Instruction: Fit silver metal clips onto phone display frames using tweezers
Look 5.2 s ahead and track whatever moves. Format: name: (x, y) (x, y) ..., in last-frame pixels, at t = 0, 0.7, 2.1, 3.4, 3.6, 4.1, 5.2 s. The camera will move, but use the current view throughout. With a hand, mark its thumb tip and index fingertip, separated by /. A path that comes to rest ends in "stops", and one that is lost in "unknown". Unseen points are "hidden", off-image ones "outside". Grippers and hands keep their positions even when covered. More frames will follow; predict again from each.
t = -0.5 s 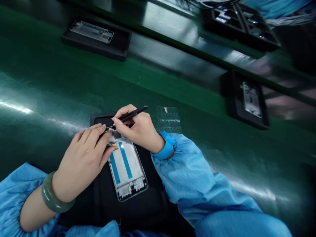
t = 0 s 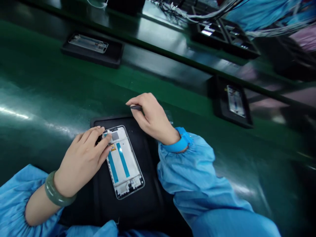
black tweezers: (136, 107) (190, 84) (166, 177) (173, 104) (171, 104) (194, 111) (179, 135)
black tray with phone display frame: (124, 165) (145, 78) (151, 59) stops
black tray with phone display frame: (234, 101) (234, 101) (186, 114) (125, 168) stops
small silver metal clip: (159, 112) (159, 112) (159, 112) (159, 112) (159, 110) (181, 116) (147, 132)
left hand: (109, 148)/(111, 136) (86, 135)/(82, 117) (121, 87)/(122, 82) (158, 141)/(157, 128) (158, 140)/(157, 128) (159, 127)/(157, 122) (137, 127)/(134, 124)
right hand: (128, 111)/(124, 109) (185, 84)/(181, 91) (169, 159)/(167, 150) (160, 101)/(164, 104) (158, 101)/(162, 103) (184, 102)/(176, 106) (150, 130)/(151, 125)

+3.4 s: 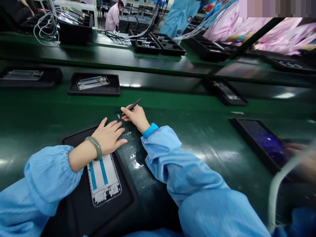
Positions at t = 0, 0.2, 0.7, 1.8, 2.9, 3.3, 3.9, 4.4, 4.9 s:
black tweezers: (131, 107) (130, 108) (134, 110) (123, 131) (117, 135) (111, 125) (106, 127) stops
small silver metal clip: (119, 117) (119, 116) (114, 118) (94, 137) (93, 140) (88, 141) (89, 139) stops
left hand: (127, 140)/(125, 130) (126, 140)/(125, 130) (118, 130)/(119, 125) (97, 135)/(98, 133) (93, 141)/(96, 142) (82, 149)/(83, 140) (90, 158)/(91, 149) stops
right hand: (121, 108)/(125, 109) (120, 108)/(123, 109) (124, 107)/(124, 110) (103, 135)/(104, 131) (99, 138)/(101, 137) (99, 128)/(104, 130) (93, 131)/(100, 130) stops

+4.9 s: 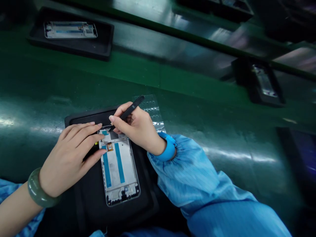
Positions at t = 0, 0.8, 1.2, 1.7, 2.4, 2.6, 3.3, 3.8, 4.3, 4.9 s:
black tweezers: (128, 112) (127, 113) (144, 103) (131, 117) (129, 118) (127, 119) (128, 119) (128, 119) (125, 119) (116, 124)
left hand: (103, 150)/(105, 137) (102, 148)/(109, 134) (104, 148)/(109, 133) (105, 147)/(110, 131) stops
right hand: (111, 119)/(115, 117) (110, 119)/(114, 118) (119, 108)/(125, 108) (113, 119)/(115, 117) (111, 121)/(113, 120) (109, 121)/(111, 120) (110, 121)/(112, 120) (110, 121)/(112, 121) (110, 122)/(110, 121) (105, 124)/(104, 125)

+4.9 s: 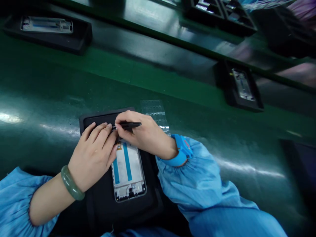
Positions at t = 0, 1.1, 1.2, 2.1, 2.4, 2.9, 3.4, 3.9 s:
black tweezers: (128, 125) (136, 122) (135, 123) (134, 117) (128, 123) (131, 108) (188, 77) (155, 146)
black tray with phone display frame: (125, 166) (125, 166) (125, 166) (125, 166) (125, 166) (127, 169) (154, 61) (208, 28)
clear plastic backing sheet: (157, 115) (157, 115) (157, 115) (157, 115) (157, 115) (157, 115) (157, 115) (163, 182)
left hand: (116, 146)/(118, 131) (116, 146)/(119, 132) (116, 147)/(119, 132) (115, 146)/(118, 131) (115, 146)/(117, 132) (110, 141)/(116, 129) (82, 117)/(76, 98) (113, 147)/(113, 124)
right hand: (119, 125)/(117, 125) (120, 124)/(120, 123) (119, 124)/(120, 123) (121, 119)/(122, 118) (120, 121)/(119, 122) (128, 110)/(127, 108) (184, 79)/(179, 82) (151, 145)/(144, 140)

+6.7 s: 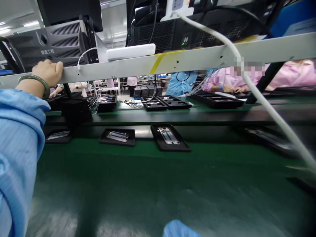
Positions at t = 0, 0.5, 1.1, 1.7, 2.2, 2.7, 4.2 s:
black tweezers: hidden hidden (168, 200) (155, 206) (157, 203) (158, 184) (147, 190)
sheet of silver metal clips: hidden hidden (108, 165) (121, 194) (112, 233) outside outside
left hand: (65, 64)/(56, 71) (52, 62)/(46, 68) (102, 180)/(111, 178) (118, 205)/(129, 199) (136, 231)/(133, 223) (136, 201)/(132, 195) (130, 200)/(129, 197)

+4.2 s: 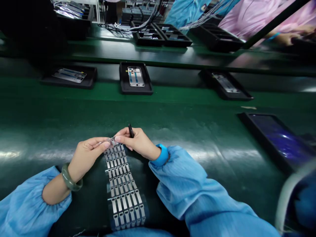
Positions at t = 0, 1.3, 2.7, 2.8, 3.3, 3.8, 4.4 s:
black tweezers: (131, 132) (131, 135) (126, 138) (125, 140) (124, 142) (122, 148) (154, 113)
sheet of silver metal clips: (122, 181) (125, 183) (128, 187) (128, 189) (127, 189) (127, 190) (134, 170)
left hand: (111, 142)/(110, 139) (104, 137)/(109, 141) (109, 156)/(112, 144) (111, 157)/(113, 145) (108, 149)/(105, 161) (114, 151)/(110, 156) (131, 185)/(140, 161)
right hand: (115, 138)/(115, 139) (115, 146)/(116, 144) (112, 151)/(113, 148) (111, 151)/(112, 150) (112, 155)/(112, 151) (112, 157)/(107, 146) (145, 114)/(146, 109)

